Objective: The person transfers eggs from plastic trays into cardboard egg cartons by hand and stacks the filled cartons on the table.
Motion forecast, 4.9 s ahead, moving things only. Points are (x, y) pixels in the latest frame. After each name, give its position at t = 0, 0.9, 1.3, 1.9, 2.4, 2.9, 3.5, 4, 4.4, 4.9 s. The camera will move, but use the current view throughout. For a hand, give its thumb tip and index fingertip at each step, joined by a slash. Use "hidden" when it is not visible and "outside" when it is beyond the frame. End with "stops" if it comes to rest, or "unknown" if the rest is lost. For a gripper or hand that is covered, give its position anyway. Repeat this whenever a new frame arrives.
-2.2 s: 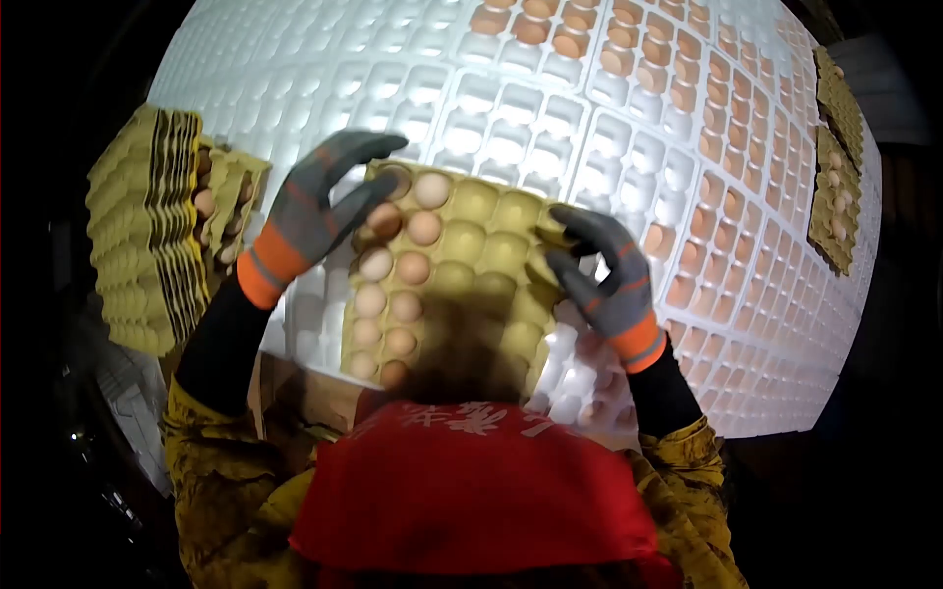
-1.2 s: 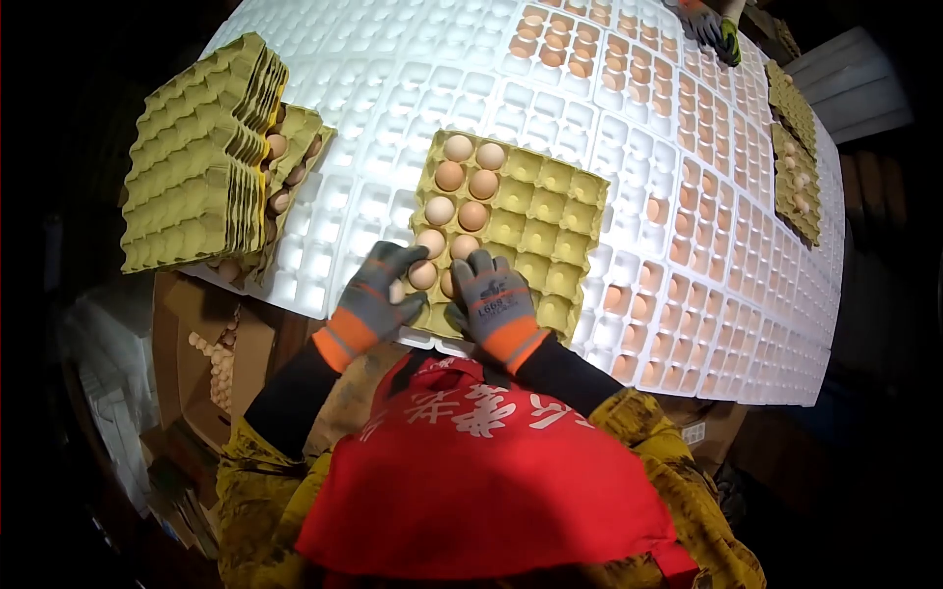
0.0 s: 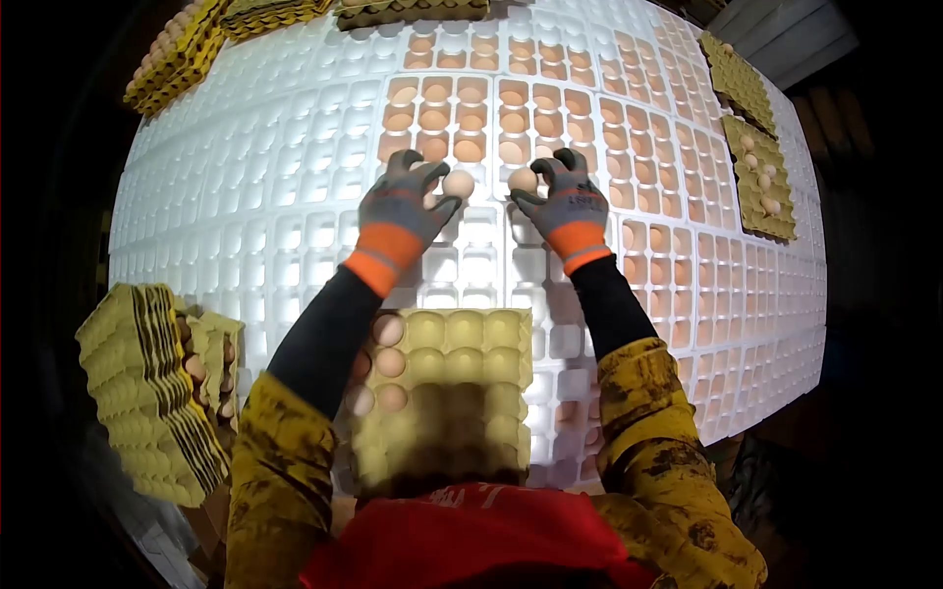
handful of brown eggs: (359, 365) (359, 365) (328, 385) (332, 345) (344, 328) (459, 216) (439, 223) stops
handful of brown eggs: (389, 362) (389, 362) (416, 386) (425, 322) (393, 315) (549, 222) (560, 230) stops
left hand: (453, 201)/(439, 168) (351, 416)/(343, 377) (310, 414)/(306, 381) (326, 365)/(316, 333) (352, 353)/(337, 323) (475, 237)/(464, 202) (413, 225)/(428, 187) (334, 411)/(310, 381) (367, 452)/(335, 431) (370, 467)/(339, 445)
right hand: (516, 195)/(539, 170) (416, 393)/(403, 368) (423, 406)/(411, 381) (418, 361)/(411, 298) (380, 350)/(388, 311) (529, 235)/(549, 204) (583, 222)/(582, 197) (581, 362)/(590, 330) (595, 234)/(604, 216) (516, 458)/(527, 419)

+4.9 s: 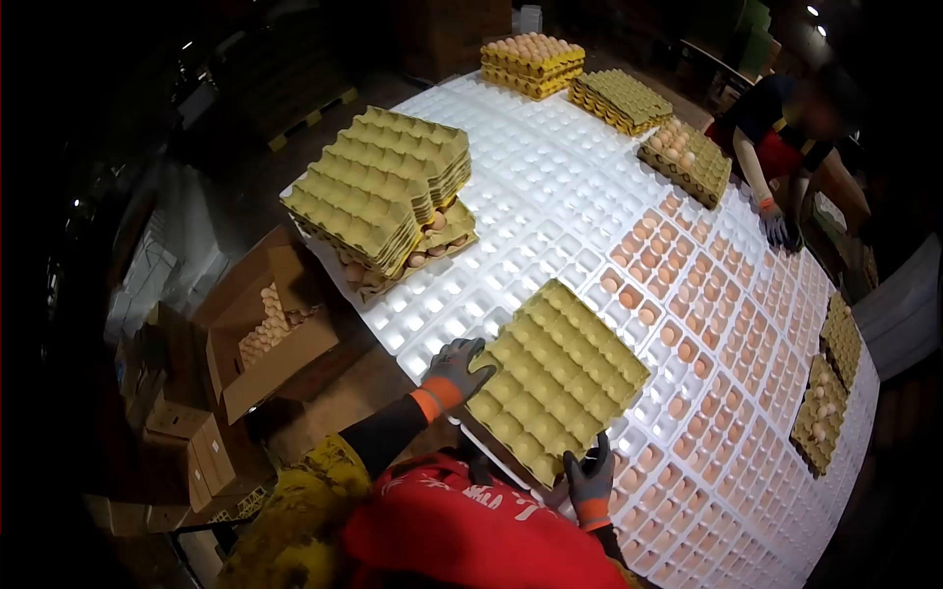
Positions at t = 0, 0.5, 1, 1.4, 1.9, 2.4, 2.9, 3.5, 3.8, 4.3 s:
yellow-green cardboard egg tray: (554, 380) (360, 157) (381, 180) (345, 160) (328, 162) stops
stack of empty cardboard egg trays: (380, 188) (377, 194) (375, 198) (344, 173) (335, 169) stops
handful of brown eggs: hidden hidden hidden hidden hidden (330, 223) (341, 216) (357, 205) (392, 221) (524, 276)
handful of brown eggs: hidden hidden hidden hidden (406, 254) (406, 254) (372, 276) (407, 259) (414, 236) (619, 372)
left hand: (492, 368)/(482, 343) (269, 167)/(269, 151) (308, 184)/(293, 167) (276, 168)/(287, 161) (280, 190)/(283, 181) (320, 243)/(336, 221) (336, 207)/(350, 208) (357, 199)/(373, 199) (377, 236)/(397, 219) (515, 290)/(529, 270)
right hand: (569, 455)/(600, 431) (377, 231)/(419, 183) (398, 233)/(432, 206) (331, 184)/(368, 178) (318, 180)/(347, 177) (352, 266)/(365, 254) (353, 269)/(374, 254) (376, 242)/(399, 226) (394, 243)/(403, 235) (601, 360)/(623, 364)

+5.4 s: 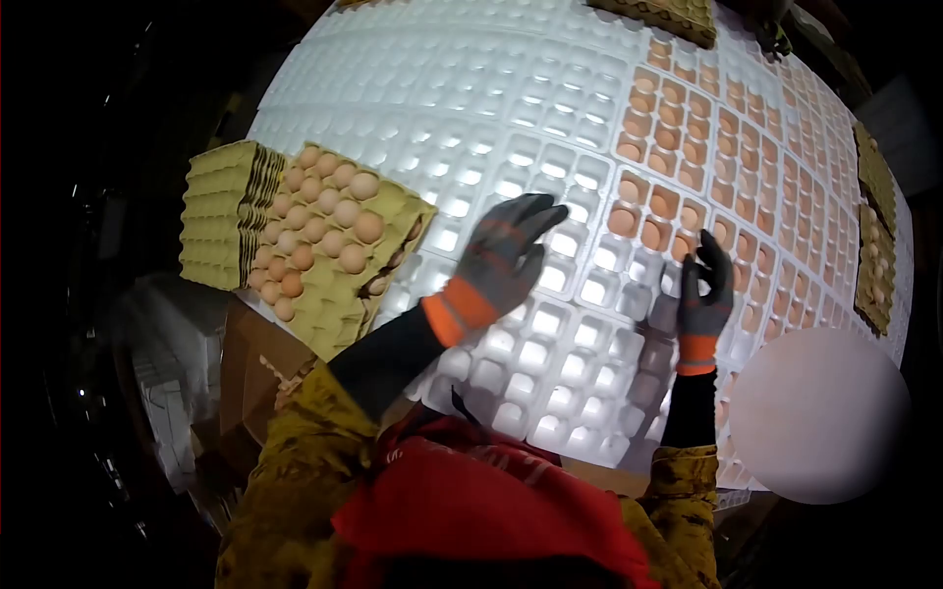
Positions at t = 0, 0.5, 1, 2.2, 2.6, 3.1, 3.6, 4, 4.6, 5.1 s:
handful of brown eggs: hidden (334, 245) (350, 214) (659, 273) (646, 267) stops
handful of brown eggs: (352, 258) (345, 257) (375, 223) (714, 300) (731, 308) stops
handful of brown eggs: hidden hidden hidden hidden hidden (266, 299) (269, 299) (241, 288) (278, 243) (375, 253)
handful of brown eggs: hidden hidden hidden hidden hidden hidden (260, 261) (258, 238) (318, 179) (673, 358)
left hand: (538, 250)/(561, 210) (321, 269)/(330, 242) (335, 225)/(341, 201) (671, 295)/(670, 271) (638, 253)/(655, 220) (469, 284)/(497, 248) (279, 327)/(288, 310) (261, 309)/(260, 279) (279, 254)/(289, 225) (369, 273)/(376, 237)
right hand: (688, 259)/(705, 234) (338, 265)/(342, 237) (351, 230)/(373, 202) (705, 304)/(727, 291) (771, 338)/(777, 319) (677, 314)/(690, 290) (293, 270)/(280, 259) (296, 242)/(305, 217) (335, 189)/(350, 167) (655, 352)/(682, 340)

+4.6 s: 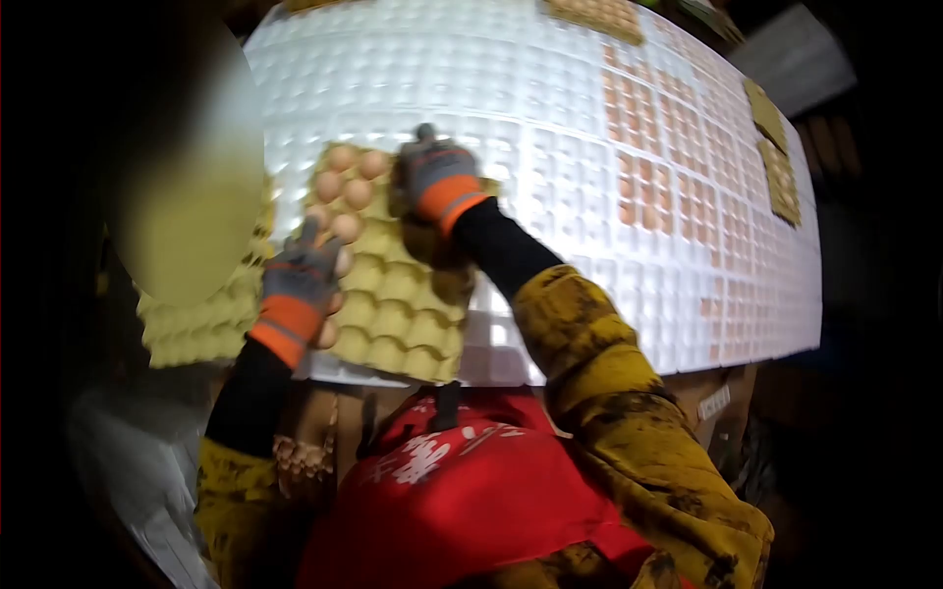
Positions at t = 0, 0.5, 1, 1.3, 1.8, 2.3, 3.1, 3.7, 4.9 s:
handful of brown eggs: (327, 265) (543, 230) (643, 242) stops
handful of brown eggs: (415, 169) (684, 266) (691, 255) (695, 253) hidden hidden hidden (706, 256) (706, 256)
handful of brown eggs: hidden hidden hidden hidden (358, 327) (299, 337) (257, 244) (447, 164) (631, 275)
handful of brown eggs: hidden hidden hidden hidden (391, 188) (335, 210) (385, 160) (668, 300) (665, 275)
left hand: (327, 281)/(338, 241) (535, 250)/(552, 212) (643, 251)/(648, 232) (615, 233)/(621, 207) (436, 273)/(413, 238) (328, 341)/(298, 326) (259, 225)/(281, 200) (464, 176)/(456, 149) (595, 293)/(603, 264)
right hand: (397, 188)/(409, 164) (683, 271)/(695, 258) (708, 246)/(706, 234) (701, 240)/(706, 227) (644, 224)/(644, 218) (327, 239)/(327, 215) (370, 170)/(381, 134) (676, 304)/(688, 292) (698, 270)/(703, 253)

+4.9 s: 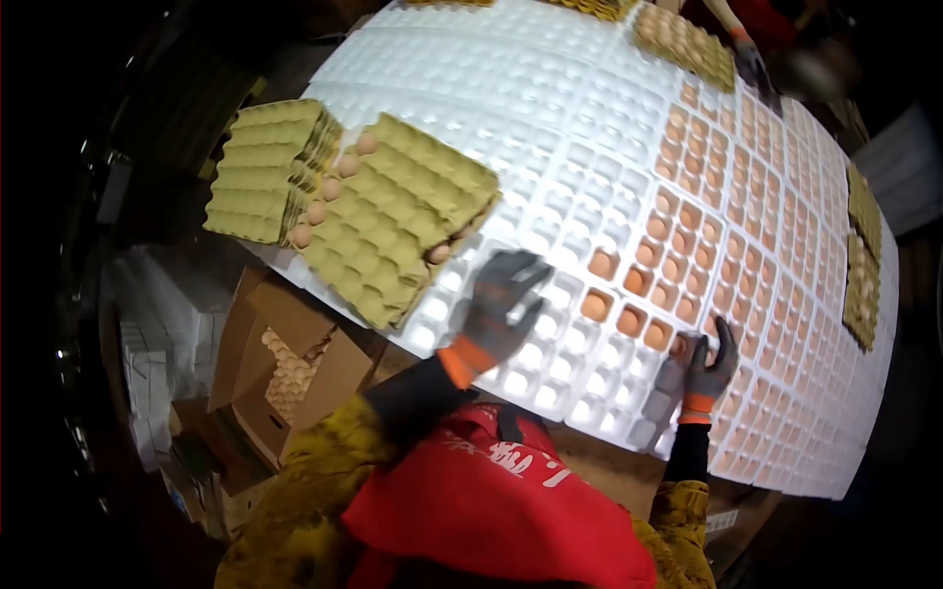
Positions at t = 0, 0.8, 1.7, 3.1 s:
handful of brown eggs: (309, 221) (263, 236) (274, 222) (656, 373)
handful of brown eggs: (349, 165) (387, 138) (324, 175) (706, 395)
left hand: (536, 299)/(547, 266) (258, 223)/(270, 215) (268, 215)/(291, 202) (592, 357)/(612, 323)
right hand: (706, 340)/(720, 321) (368, 134)/(373, 122) (318, 186)/(328, 165) (703, 408)/(715, 394)

